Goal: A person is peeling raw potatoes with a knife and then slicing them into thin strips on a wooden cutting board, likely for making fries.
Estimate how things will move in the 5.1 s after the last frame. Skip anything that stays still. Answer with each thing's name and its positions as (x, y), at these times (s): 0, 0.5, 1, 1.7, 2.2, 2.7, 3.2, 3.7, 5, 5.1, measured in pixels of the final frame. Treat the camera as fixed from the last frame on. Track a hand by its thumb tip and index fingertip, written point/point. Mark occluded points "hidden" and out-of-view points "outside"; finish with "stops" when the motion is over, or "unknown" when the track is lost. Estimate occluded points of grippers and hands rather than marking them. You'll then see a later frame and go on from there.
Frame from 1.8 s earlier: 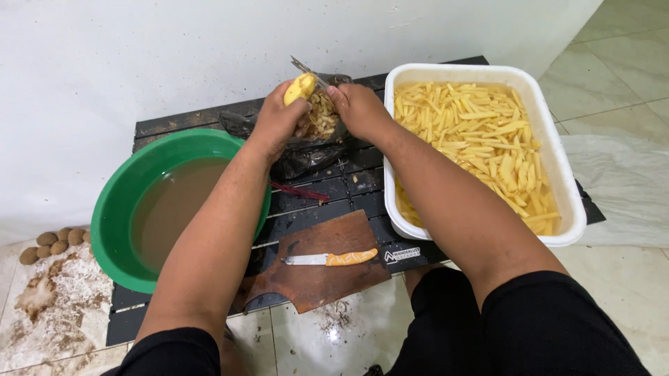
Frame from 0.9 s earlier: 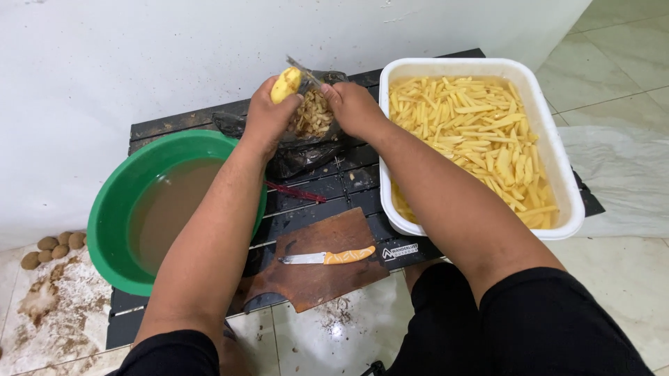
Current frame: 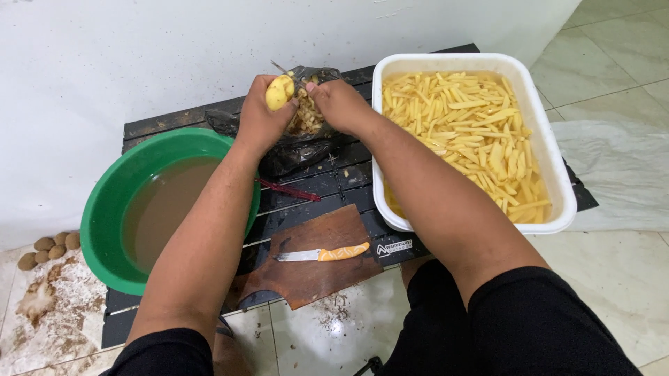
peeled potato: (279, 92) (270, 91) (280, 93) (274, 87) (264, 85) (259, 78) (255, 76) (259, 80) stops
metal peeler: (293, 77) (285, 80) (293, 77) (301, 71) (285, 75) (269, 84) (262, 91) (271, 78) stops
left hand: (295, 101)/(281, 83) (286, 96)/(271, 82) (294, 105)/(278, 84) (292, 98)/(275, 69) (269, 90)/(276, 73) (246, 71)/(273, 65) (240, 76)/(266, 74) (249, 75)/(258, 87) (251, 76)/(264, 71) (253, 76)/(273, 79)
right hand: (314, 86)/(319, 113) (299, 96)/(321, 112) (312, 92)/(308, 111) (318, 82)/(327, 110) (308, 85)/(318, 99) (292, 97)/(307, 113) (287, 99)/(303, 111) (292, 98)/(315, 107) (293, 97)/(310, 114) (292, 95)/(311, 111)

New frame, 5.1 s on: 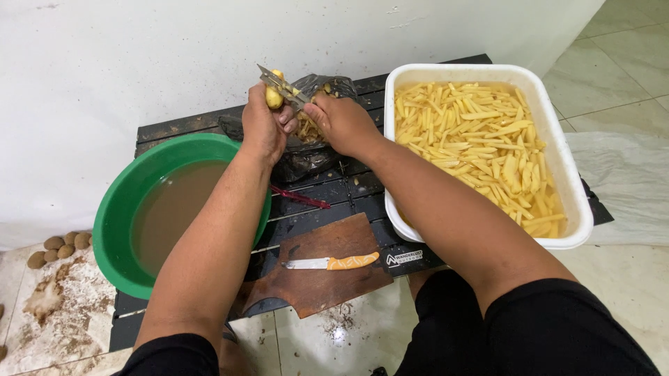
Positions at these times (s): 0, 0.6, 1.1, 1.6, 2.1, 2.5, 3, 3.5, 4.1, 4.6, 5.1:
peeled potato: (274, 91) (269, 82) (274, 88) (278, 89) (289, 92) (285, 94) (280, 97) (275, 100) (191, 212) (189, 214) (239, 253)
metal peeler: (285, 89) (286, 91) (290, 82) (293, 81) (314, 77) (316, 84) (321, 91) (323, 94) (317, 99) (311, 110) (304, 139)
left hand: (266, 84)/(285, 86) (250, 77)/(272, 64) (257, 81)/(275, 71) (270, 82)/(277, 72) (273, 90)/(292, 86) (313, 118)/(323, 84) (315, 124)/(328, 84) (272, 99)/(273, 102) (192, 217)/(187, 201) (208, 225)/(180, 200) (251, 267)/(233, 238)
right hand: (304, 103)/(322, 120) (307, 107)/(329, 120) (309, 97)/(327, 118) (311, 97)/(322, 120) (320, 93)/(336, 103) (330, 107)/(336, 103) (339, 110)/(345, 107) (336, 108)/(345, 104) (328, 105)/(332, 98) (337, 121)/(341, 108) (333, 228)/(331, 227)

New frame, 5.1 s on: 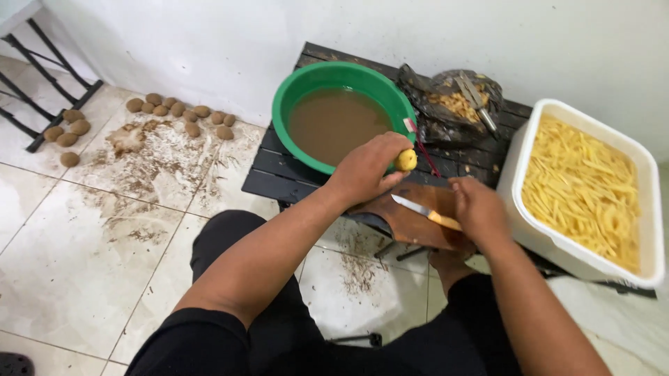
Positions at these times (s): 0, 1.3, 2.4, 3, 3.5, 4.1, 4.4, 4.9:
peeled potato: (406, 160) (406, 199) (415, 207) (420, 209) (417, 214) stops
orange-handled knife: (430, 214) (445, 211) (449, 199) (434, 225) (443, 228) (443, 228) (449, 227) (444, 223)
left hand: (405, 176)/(412, 146) (412, 205)/(412, 183) (411, 217)/(422, 194) (409, 206)/(426, 191) (410, 222)/(414, 205) (419, 226)/(430, 209) stops
right hand: (456, 185)/(450, 186) (459, 229)/(466, 225) (460, 207)/(451, 217) (441, 234)/(429, 246) (451, 231)/(444, 247) (453, 225)/(451, 248) (457, 221)/(460, 249) (453, 218)/(458, 248)

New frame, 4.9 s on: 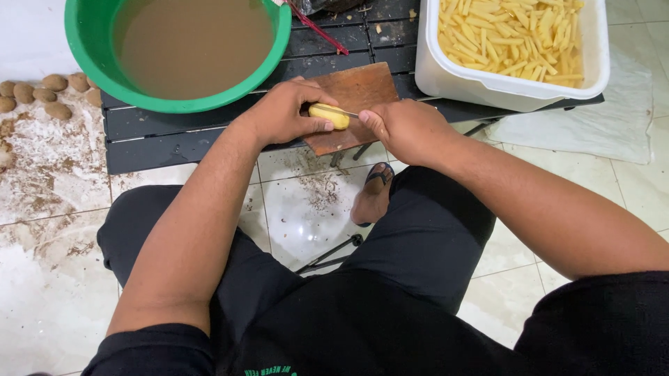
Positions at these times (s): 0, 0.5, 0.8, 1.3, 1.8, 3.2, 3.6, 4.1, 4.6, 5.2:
orange-handled knife: (358, 116) (351, 113) (348, 114) (352, 126) (344, 127) (347, 132) (347, 132) (347, 136) (360, 144) (361, 140)
left hand: (335, 129)/(339, 106) (335, 125)/(339, 103) (333, 127)/(338, 106) (332, 131)/(340, 107) (342, 125)/(351, 89) (337, 125)/(335, 80) (330, 126)/(325, 92) (332, 124)/(328, 94) (332, 124)/(327, 94) (337, 121)/(333, 91)
right hand: (363, 106)/(382, 139) (350, 109)/(370, 137) (348, 115)/(370, 140) (359, 135)/(371, 136) (359, 160)/(348, 128) (356, 156)/(351, 133) (355, 157)/(353, 134) (355, 165)/(353, 139) (369, 170)/(365, 142) (366, 169)/(362, 132)

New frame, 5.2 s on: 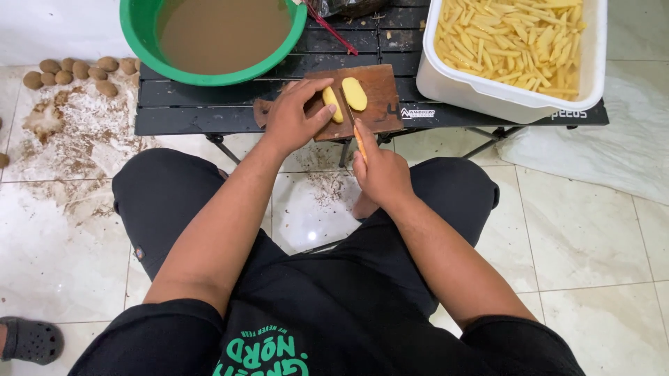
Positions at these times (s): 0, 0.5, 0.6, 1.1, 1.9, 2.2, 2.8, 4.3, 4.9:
orange-handled knife: (355, 128) (354, 130) (354, 130) (374, 128) (360, 115) (360, 117) (357, 120) (354, 124) (350, 110)
left hand: (334, 107)/(333, 79) (333, 110)/(337, 83) (333, 108)/(337, 86) (334, 109)/(337, 98) (336, 108)/(346, 99) (337, 107)/(343, 98) (338, 106)/(343, 97) (336, 108)/(346, 98) (336, 107)/(339, 90)
right hand: (357, 156)/(357, 121) (358, 151)/(355, 118) (358, 154)/(354, 120) (388, 148)/(376, 121) (382, 135)/(362, 112) (383, 138)/(361, 114) (378, 141)/(355, 117) (376, 145)/(356, 123) (366, 133)/(354, 113)

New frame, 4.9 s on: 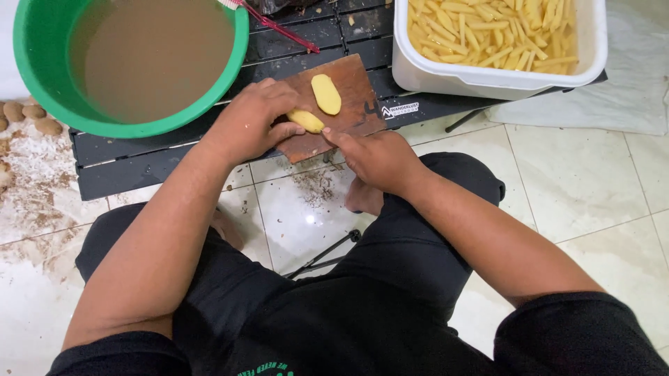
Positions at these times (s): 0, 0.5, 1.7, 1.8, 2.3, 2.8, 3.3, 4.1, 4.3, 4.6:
peeled potato: (305, 121) (285, 100) (320, 110) (300, 120) (280, 124) (259, 128) stops
orange-handled knife: (325, 131) (370, 108) (365, 102) (364, 105) (356, 105) (300, 106) (281, 113) (330, 125) (320, 131) (315, 142)
oval potato slice: (326, 94) (326, 94) (293, 92) (290, 92) (283, 100) (281, 103) (280, 105) (301, 106) stops
left hand: (308, 131)/(307, 110) (291, 108)/(283, 88) (329, 129)/(315, 77) (311, 142)/(295, 92) (276, 141)/(259, 100) (280, 146)/(250, 104) stops
right hand: (347, 152)/(329, 133) (386, 122)/(371, 100) (383, 116)/(373, 95) (382, 118)/(371, 98) (377, 122)/(367, 99) (319, 120)/(303, 114) (293, 125)/(284, 118) (349, 141)/(333, 115) (342, 145)/(325, 122) (333, 153)/(318, 132)

